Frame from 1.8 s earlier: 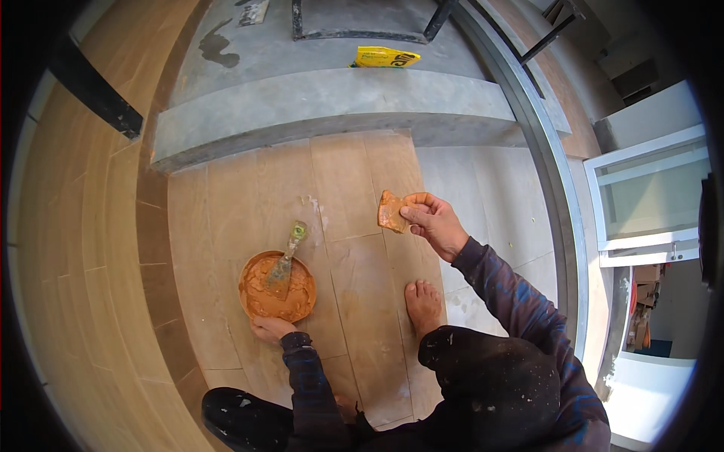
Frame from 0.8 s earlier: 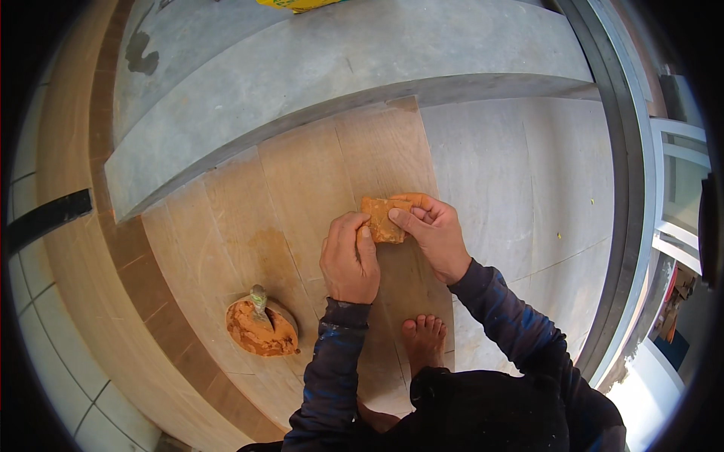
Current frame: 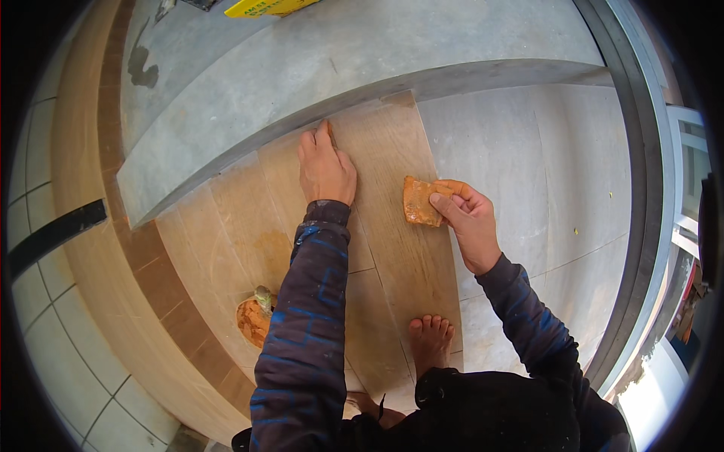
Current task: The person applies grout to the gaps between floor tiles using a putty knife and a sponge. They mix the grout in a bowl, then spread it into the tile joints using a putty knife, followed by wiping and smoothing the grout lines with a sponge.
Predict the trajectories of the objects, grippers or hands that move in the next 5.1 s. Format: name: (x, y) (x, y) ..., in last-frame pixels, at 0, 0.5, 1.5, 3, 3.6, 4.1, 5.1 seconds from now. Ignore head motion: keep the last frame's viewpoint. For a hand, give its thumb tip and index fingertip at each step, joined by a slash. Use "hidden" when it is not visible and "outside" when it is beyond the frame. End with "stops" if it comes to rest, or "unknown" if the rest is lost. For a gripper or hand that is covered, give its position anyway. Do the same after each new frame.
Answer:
grout-stained orange sponge: (423, 201) (421, 202) (365, 145) (400, 160) (407, 167) (393, 179) (337, 150)
left hand: (332, 150)/(326, 123) (332, 153)/(330, 120) (378, 260)/(365, 231) (326, 160)/(321, 130) (347, 206)/(349, 174) (376, 277)/(376, 252) (394, 326)/(387, 302)
right hand: (435, 196)/(431, 186) (434, 198)/(430, 186) (372, 156)/(372, 140) (407, 158)/(408, 147) (413, 168)/(415, 156) (399, 179)/(401, 165) (351, 154)/(340, 148)

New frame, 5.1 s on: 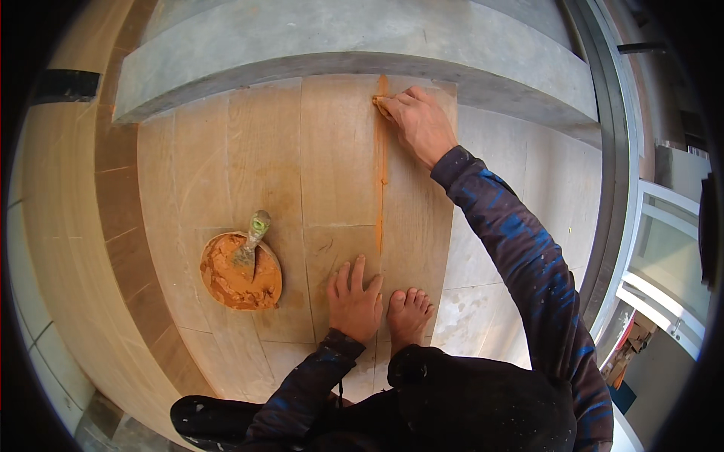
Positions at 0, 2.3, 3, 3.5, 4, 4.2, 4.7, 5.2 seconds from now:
grout-stained orange sponge: (382, 106) (329, 217) (325, 228) (313, 219) (280, 287) (272, 286) (271, 283) (275, 290)
green-handled putty knife: (251, 242) (251, 242) (253, 233) (216, 311) (214, 304) stops
left hand: (375, 297)/(375, 269) (104, 434)/(78, 405) (264, 234)/(240, 204) (200, 326)/(195, 322) (234, 299)/(232, 301) (241, 292)/(243, 291) (279, 306)/(290, 294) (283, 302)/(287, 297)
right hand: (394, 114)/(385, 106) (361, 243)/(340, 229) (345, 238)/(332, 230) (334, 238)/(317, 227) (299, 295)/(284, 284) (289, 297)/(277, 289) (283, 287)/(281, 280) (279, 294)/(278, 282)

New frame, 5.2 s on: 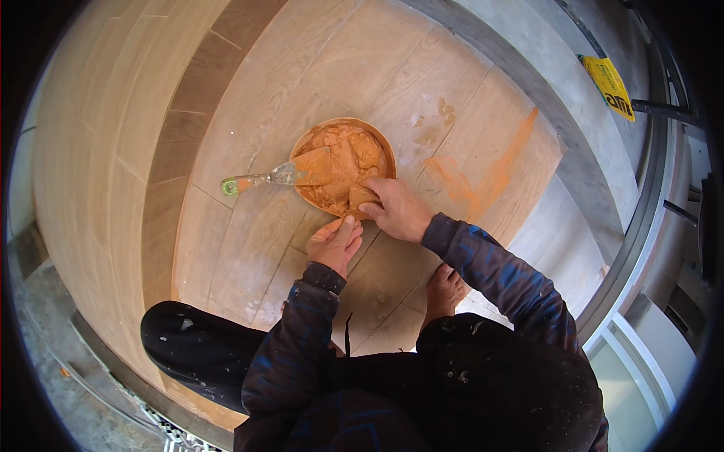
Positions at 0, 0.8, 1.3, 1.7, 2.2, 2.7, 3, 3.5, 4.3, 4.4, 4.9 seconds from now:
grout-stained orange sponge: (363, 200) (515, 99) (491, 73) (475, 93) (492, 78) (454, 143) (461, 116) (481, 92) (433, 166) (434, 171) (447, 174)
left hand: (349, 218)/(351, 217) (340, 216)/(343, 221) (347, 231)/(344, 221) (349, 231)/(347, 221) (347, 234)/(344, 220) (344, 232)/(342, 220) (344, 235)/(343, 222) (347, 231)/(347, 219) (360, 230)/(356, 212) (360, 230)/(358, 211) (381, 225)/(384, 205)
right hand: (366, 206)/(370, 195) (509, 100)/(510, 96) (495, 80)/(494, 68) (482, 106)/(478, 92) (493, 95)/(491, 83) (462, 150)/(461, 139) (466, 131)/(463, 113) (485, 112)/(482, 98) (442, 186)/(431, 165) (446, 193)/(434, 173) (456, 185)/(444, 165)

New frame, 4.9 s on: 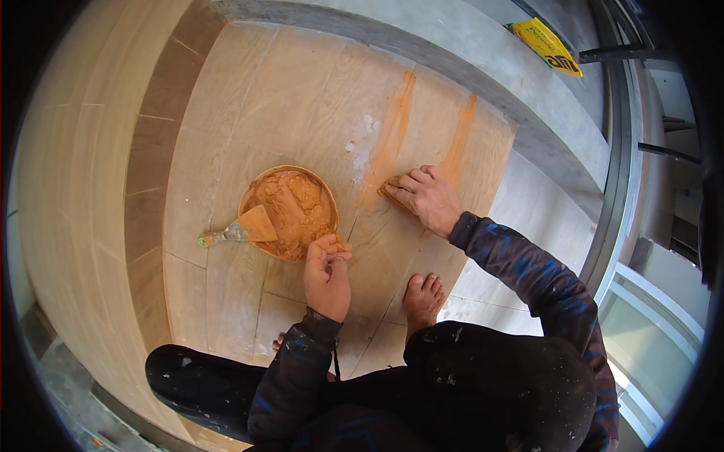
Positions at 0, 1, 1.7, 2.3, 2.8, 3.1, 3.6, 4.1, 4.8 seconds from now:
grout-stained orange sponge: (394, 190) (400, 167) (362, 216) (377, 170) (436, 204) (453, 203) (456, 199) (458, 194) (449, 104)
left hand: (337, 257)/(336, 237) (348, 253)/(344, 234) (341, 251)/(337, 232) (337, 254)/(334, 233) (397, 91)/(403, 72) (398, 86)/(407, 69) (392, 88)/(410, 68) (382, 103)/(398, 88) (376, 129)/(389, 111)
right hand: (405, 198)/(389, 182) (410, 184)/(401, 164) (375, 222)/(367, 204) (383, 181)/(380, 164) (440, 214)/(439, 205) (454, 211)/(454, 202) (457, 207)/(457, 195) (459, 200)/(458, 190) (449, 113)/(451, 106)

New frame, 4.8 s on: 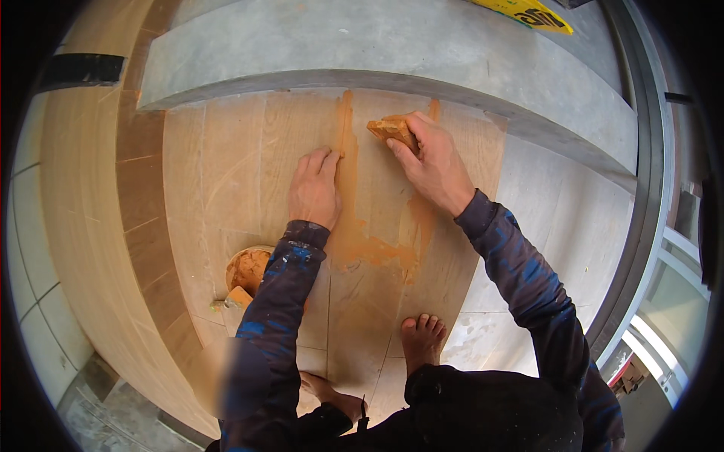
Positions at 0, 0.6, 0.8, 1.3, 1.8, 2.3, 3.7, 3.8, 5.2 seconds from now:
grout-stained orange sponge: (393, 131) (346, 265) (386, 275) (389, 284) (409, 268) (421, 247) (322, 299) (313, 304) (338, 262)
round bowl of orange grout: (251, 275) (251, 275) (251, 275) (251, 275) (251, 275) (251, 275) (261, 293) (260, 293) (235, 325)
green-handled putty knife: (230, 302) (230, 302) (230, 302) (230, 302) (232, 302) (243, 275) (266, 271) (266, 272) (236, 321)
left hand: (329, 178)/(336, 154) (350, 317)/(344, 290) (362, 309)/(355, 280) (350, 323)/(369, 303) (211, 335)/(224, 321) (235, 312)/(216, 290) (254, 295)/(239, 287) (254, 295)/(241, 289) (232, 331)/(229, 329)
right hand: (395, 144)/(397, 133) (362, 267)/(345, 254) (388, 278)/(383, 273) (397, 280)/(388, 278) (422, 287)/(414, 264) (434, 267)/(426, 246) (330, 308)/(321, 293) (321, 311)/(312, 299) (361, 273)/(339, 261)

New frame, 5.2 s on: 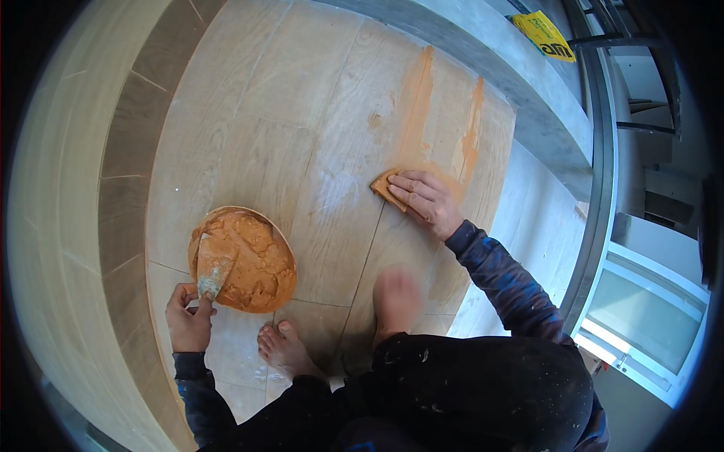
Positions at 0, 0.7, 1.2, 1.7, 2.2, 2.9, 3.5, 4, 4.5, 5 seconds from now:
grout-stained orange sponge: (388, 188) (379, 194) (360, 298) (354, 315) (355, 263) (376, 179) (446, 229) (433, 254) (425, 271) (433, 265)
green-handled putty knife: (208, 286) (220, 294) (227, 292) (226, 292) (225, 292) (214, 295) (212, 290) stops
left hand: (209, 293)/(203, 291) (216, 300)/(204, 281) (211, 295)/(213, 288) (222, 301)/(220, 293) (235, 302)/(239, 303) (229, 310)/(232, 306) (228, 303)/(233, 305) (226, 302)/(229, 301) (227, 302)/(230, 300) (231, 304)/(237, 307)
right hand: (409, 203)/(396, 182) (401, 211)/(385, 187) (381, 307)/(365, 289) (365, 317)/(355, 306) (372, 276)/(358, 256) (390, 198)/(384, 175) (443, 250)/(442, 230) (442, 265)/(438, 250) (433, 286)/(429, 268) (436, 282)/(437, 266)

